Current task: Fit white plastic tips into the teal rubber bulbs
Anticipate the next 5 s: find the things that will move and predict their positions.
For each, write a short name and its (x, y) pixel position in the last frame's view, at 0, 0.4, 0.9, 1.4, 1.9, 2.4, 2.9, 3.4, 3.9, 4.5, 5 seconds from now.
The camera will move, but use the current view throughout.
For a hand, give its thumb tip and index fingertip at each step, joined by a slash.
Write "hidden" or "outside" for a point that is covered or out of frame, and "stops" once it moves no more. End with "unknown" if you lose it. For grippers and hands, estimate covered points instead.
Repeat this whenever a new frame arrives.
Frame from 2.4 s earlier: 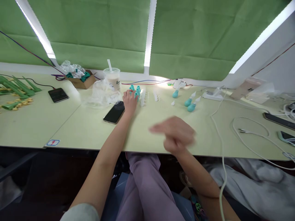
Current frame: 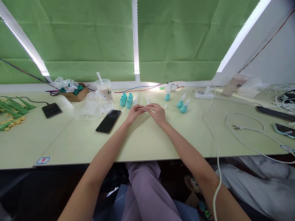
small white plastic plug: (165, 107) (165, 107) (165, 107) (165, 107) (165, 107) (165, 107) (165, 107) (165, 107) (161, 103) (149, 108) (149, 112)
left hand: (145, 108)/(145, 108) (145, 109)/(144, 108) (146, 109)/(144, 106) (145, 109)/(146, 110) (145, 107)/(146, 107) (146, 109)/(146, 107) (147, 108)/(146, 106) (145, 106)/(144, 105) (147, 110)/(144, 109) (147, 111)/(145, 110) (148, 113)/(148, 114)
right hand: (147, 109)/(143, 108) (146, 108)/(144, 106) (145, 109)/(144, 106) (145, 110)/(145, 107) (147, 107)/(146, 106) (147, 110)/(146, 107) (148, 107)/(145, 107) (153, 103)/(151, 102) (160, 104)/(159, 101) (149, 109)/(148, 107) (148, 112)/(148, 110)

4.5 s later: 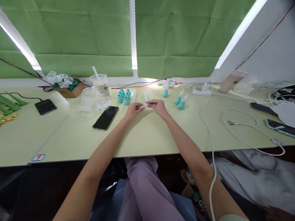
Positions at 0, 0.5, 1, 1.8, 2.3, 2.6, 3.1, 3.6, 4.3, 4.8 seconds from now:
teal rubber bulb: (126, 102) (126, 102) (126, 102) (126, 102) (126, 102) (126, 102) (126, 102) (126, 101) (116, 94) (144, 111)
white plastic nozzle tip: (143, 107) (144, 109) (146, 109) (146, 109) (147, 113) (146, 112) (147, 109) (150, 105) (149, 100) (149, 105)
small white plastic plug: (147, 104) (147, 108) (148, 109) (148, 108) (148, 112) (148, 112) hidden hidden hidden hidden
left hand: (145, 108)/(143, 106) (146, 109)/(146, 110) (146, 110)/(145, 112) (147, 109)/(146, 112) (146, 113)/(146, 116) (146, 113)/(146, 116) (146, 111)/(146, 109) (127, 104)/(128, 99) (121, 92)/(118, 91) (147, 112)/(146, 113)
right hand: (146, 105)/(146, 103) (146, 108)/(146, 106) (147, 109)/(147, 107) (148, 109)/(148, 107) (148, 113)/(148, 112) (148, 113)/(148, 111) (146, 109)/(146, 107) (150, 104)/(149, 103) (153, 100)/(151, 99) (147, 107)/(148, 104)

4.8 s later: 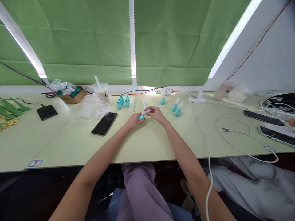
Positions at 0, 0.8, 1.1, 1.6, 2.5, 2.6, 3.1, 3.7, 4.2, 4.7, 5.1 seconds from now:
teal rubber bulb: (141, 117) (140, 119) (140, 119) (141, 119) (141, 116) (141, 117) (139, 113) (153, 107) (160, 105) (161, 104) (156, 107)
white plastic nozzle tip: (146, 112) (147, 116) (147, 117) (147, 116) (148, 112) (148, 114) (137, 104) (150, 100) (159, 96) (160, 95) (156, 100)
left hand: (145, 119)/(144, 119) (146, 120)/(142, 121) (147, 120)/(143, 122) (147, 121)/(143, 122) (146, 117)/(144, 118) (145, 118)/(144, 119) (140, 108)/(140, 107) (137, 106)/(140, 106) (138, 108)/(141, 109) (139, 108)/(141, 111) (140, 109)/(142, 112)
right hand: (145, 114)/(145, 111) (145, 118)/(145, 115) (145, 119)/(145, 117) (145, 119)/(144, 117) (145, 115)/(145, 112) (144, 116)/(145, 114) (140, 109)/(140, 104) (146, 108)/(149, 107) (155, 102)/(156, 104) (155, 102)/(156, 105) (151, 105)/(153, 107)

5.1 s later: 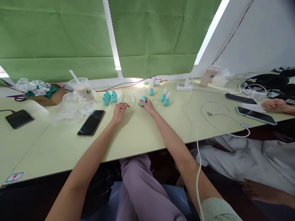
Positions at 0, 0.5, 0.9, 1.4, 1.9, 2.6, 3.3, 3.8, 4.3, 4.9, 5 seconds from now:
teal rubber bulb: (143, 100) (143, 100) (157, 85) (158, 93) stops
white plastic nozzle tip: (143, 93) (148, 97) (159, 74) (160, 86) (162, 87) hidden hidden hidden hidden (162, 88) (162, 88)
left hand: (127, 104)/(130, 107) (125, 104)/(128, 106) (122, 104)/(125, 106) (121, 103)/(124, 106) (121, 103)/(124, 106) (119, 103)/(123, 106) (119, 104)/(122, 106) (119, 104)/(123, 107) (119, 104)/(122, 107) (117, 103)/(120, 105) (117, 103)/(120, 105)
right hand: (139, 99)/(141, 100) (143, 96)/(144, 96) (159, 79)/(161, 78) (158, 87)/(164, 84) (159, 85)/(165, 84) (150, 87)/(152, 84) unknown

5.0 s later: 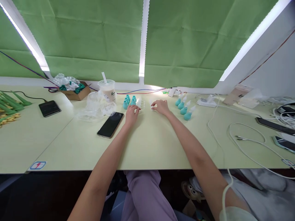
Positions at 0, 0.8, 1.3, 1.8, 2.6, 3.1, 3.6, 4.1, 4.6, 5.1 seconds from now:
white plastic nozzle tip: (136, 110) (145, 112) (145, 114) (147, 116) (147, 113) (148, 114) (149, 113) (151, 115) (151, 115) (152, 117)
left hand: (139, 108)/(141, 111) (148, 113)/(148, 111) (147, 117)/(150, 112) (148, 118)/(148, 114) (146, 114)/(149, 111) (148, 114)/(149, 112) (148, 113)/(149, 111) (148, 114)/(151, 114) (148, 116)/(151, 115) (150, 118)/(152, 118)
right hand: (152, 108)/(152, 107) (155, 109)/(155, 107) (158, 111)/(156, 111) (156, 110)/(154, 111) (150, 112)/(149, 113) (151, 114)/(151, 113) (152, 113)/(151, 113) (152, 115)/(152, 114) (151, 116)/(151, 115) (152, 118)/(151, 117)

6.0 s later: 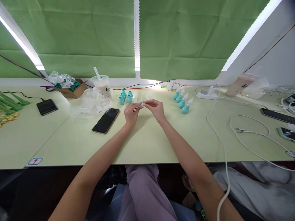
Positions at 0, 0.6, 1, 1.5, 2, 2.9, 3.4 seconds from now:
white plastic nozzle tip: (142, 105) (145, 107) (144, 107) (146, 108) stops
left hand: (142, 105)/(143, 104) (144, 107)/(144, 106) (144, 107)/(145, 106) (145, 108)/(146, 107) stops
right hand: (144, 104)/(144, 103) (145, 106)/(145, 105) (146, 106)/(146, 105) (147, 107)/(148, 107) stops

